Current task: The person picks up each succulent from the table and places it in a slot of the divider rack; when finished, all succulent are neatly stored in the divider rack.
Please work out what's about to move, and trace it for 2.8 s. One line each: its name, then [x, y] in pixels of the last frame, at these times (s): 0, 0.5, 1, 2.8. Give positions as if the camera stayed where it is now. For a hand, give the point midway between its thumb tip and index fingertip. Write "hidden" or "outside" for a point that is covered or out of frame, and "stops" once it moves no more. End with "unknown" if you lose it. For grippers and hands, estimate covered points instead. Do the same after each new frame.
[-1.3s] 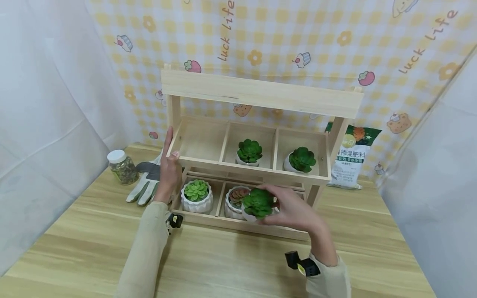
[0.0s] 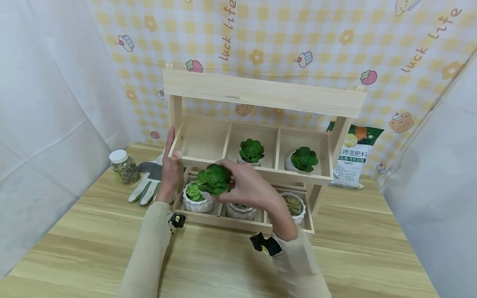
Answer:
green succulent in white pot: [214, 181] [204, 165] [198, 140] [196, 147]
right hand: [211, 184] [200, 168] [195, 142] [330, 186]

